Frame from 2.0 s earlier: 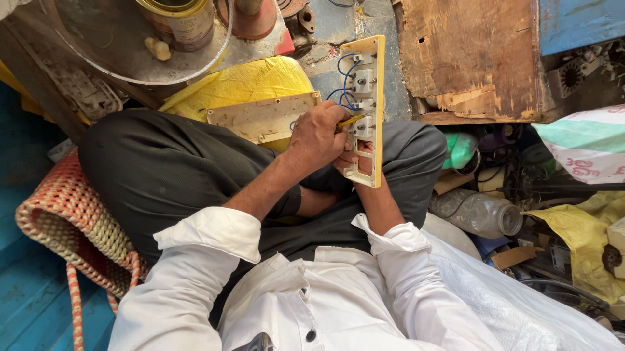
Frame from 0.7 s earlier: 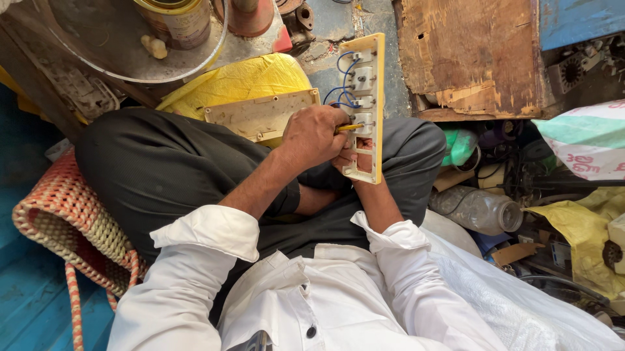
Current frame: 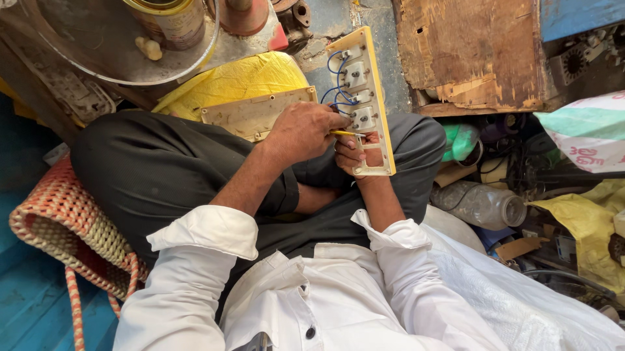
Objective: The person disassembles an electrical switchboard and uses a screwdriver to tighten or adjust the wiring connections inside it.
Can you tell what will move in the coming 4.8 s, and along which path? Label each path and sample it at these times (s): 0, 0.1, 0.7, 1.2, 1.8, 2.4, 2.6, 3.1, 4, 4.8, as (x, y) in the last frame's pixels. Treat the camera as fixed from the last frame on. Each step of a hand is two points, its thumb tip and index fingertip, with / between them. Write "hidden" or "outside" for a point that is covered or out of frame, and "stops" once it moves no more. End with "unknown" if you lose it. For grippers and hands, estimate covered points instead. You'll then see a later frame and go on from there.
small yellow screwdriver: (340, 133) (341, 132) (343, 137) (344, 140) (347, 131) (342, 118) (342, 116) (343, 116) stops
left hand: (334, 135)/(346, 125) (333, 135)/(343, 126) (330, 132)/(331, 132) (339, 139)/(341, 130) (345, 133)/(344, 122) (348, 121)/(346, 117) stops
right hand: (363, 118)/(342, 119) (362, 119)/(344, 123) (358, 123)/(341, 132) (360, 128)/(346, 135) (361, 126)/(348, 127) (362, 118)/(348, 120) stops

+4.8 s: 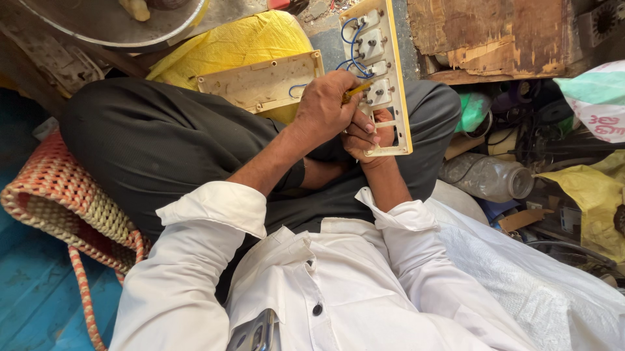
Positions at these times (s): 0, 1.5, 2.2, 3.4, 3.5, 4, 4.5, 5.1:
yellow-edged switchboard faceplate: (376, 73) (372, 79) (376, 79) (364, 77) (353, 70) (333, 58) (333, 76) (334, 75)
small yellow screwdriver: (354, 91) (340, 82) (334, 81) (316, 59) (326, 62) (298, 56) (314, 77) (342, 87)
left hand: (359, 93)/(357, 87) (354, 99)/(359, 98) (350, 101)/(359, 96) (338, 65)/(342, 71) (342, 69)/(341, 71) (315, 72)/(318, 68) (309, 85)/(315, 66) (336, 97)/(336, 84)
right hand: (373, 94)/(356, 95) (371, 97)/(349, 97) (378, 95)/(349, 91) (382, 84)/(357, 86) (378, 88)/(360, 67) (354, 97)/(353, 71) (347, 100)/(343, 78) (350, 99)/(349, 77)

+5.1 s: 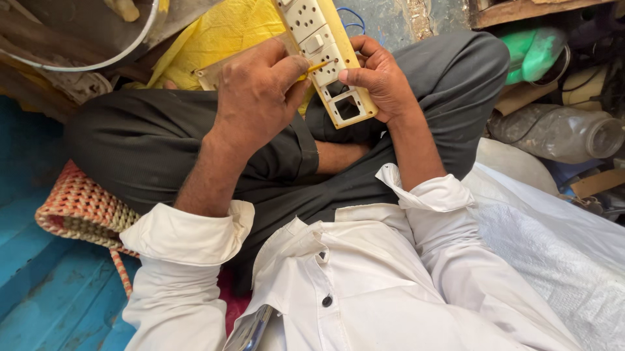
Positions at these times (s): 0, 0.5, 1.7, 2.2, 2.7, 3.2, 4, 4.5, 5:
left hand: (311, 80)/(305, 65) (316, 79)/(315, 65) (310, 75)/(310, 69) (311, 86)/(309, 78) (319, 80)/(307, 77) (313, 76)/(298, 77) (316, 80)/(311, 69) (319, 84)/(308, 69) (315, 84)/(313, 71)

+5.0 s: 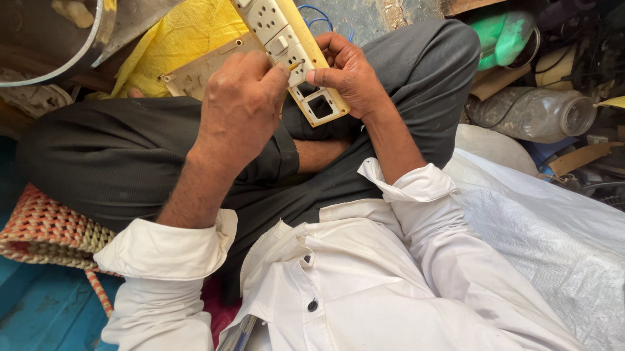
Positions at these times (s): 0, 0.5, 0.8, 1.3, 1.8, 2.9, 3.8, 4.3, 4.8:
left hand: (283, 83)/(280, 71) (280, 85)/(270, 87) (279, 80)/(271, 77) (280, 93)/(279, 75) (281, 78)/(274, 72) (280, 73)/(266, 47) (279, 79)/(272, 51) (286, 86)/(278, 63) (279, 88)/(278, 77)

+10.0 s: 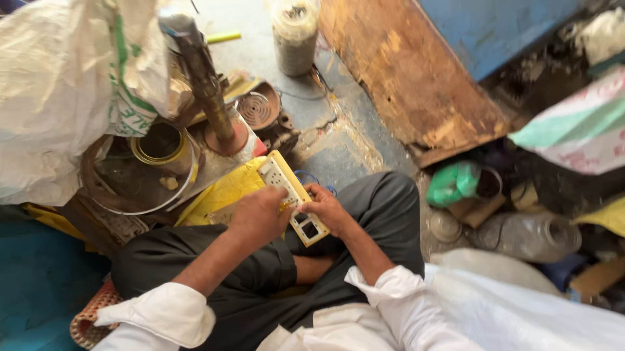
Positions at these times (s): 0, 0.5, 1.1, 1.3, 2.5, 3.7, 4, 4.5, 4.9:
yellow-edged switchboard faceplate: (293, 198) (291, 197) (285, 182) (282, 180) (278, 166) (300, 171) (320, 165) (306, 170) (302, 175)
small yellow screwdriver: (286, 206) (272, 191) (256, 174) (253, 173) (254, 169) (261, 175) (262, 177) (288, 183) (295, 189)
left hand: (284, 208)/(282, 204) (276, 204)/(275, 201) (278, 184)/(267, 173) (274, 183)/(268, 174) (274, 175)/(262, 160) (295, 189)/(297, 168) (267, 179)/(267, 159) (285, 191)/(285, 177) (288, 192)/(289, 185)
right hand: (300, 206)/(297, 195) (302, 205)/(297, 193) (305, 199)/(300, 182) (302, 182)/(298, 181) (288, 174)/(291, 170) (304, 176)/(294, 169) (341, 169)/(311, 160) (329, 170)/(300, 169) (326, 176)/(298, 176)

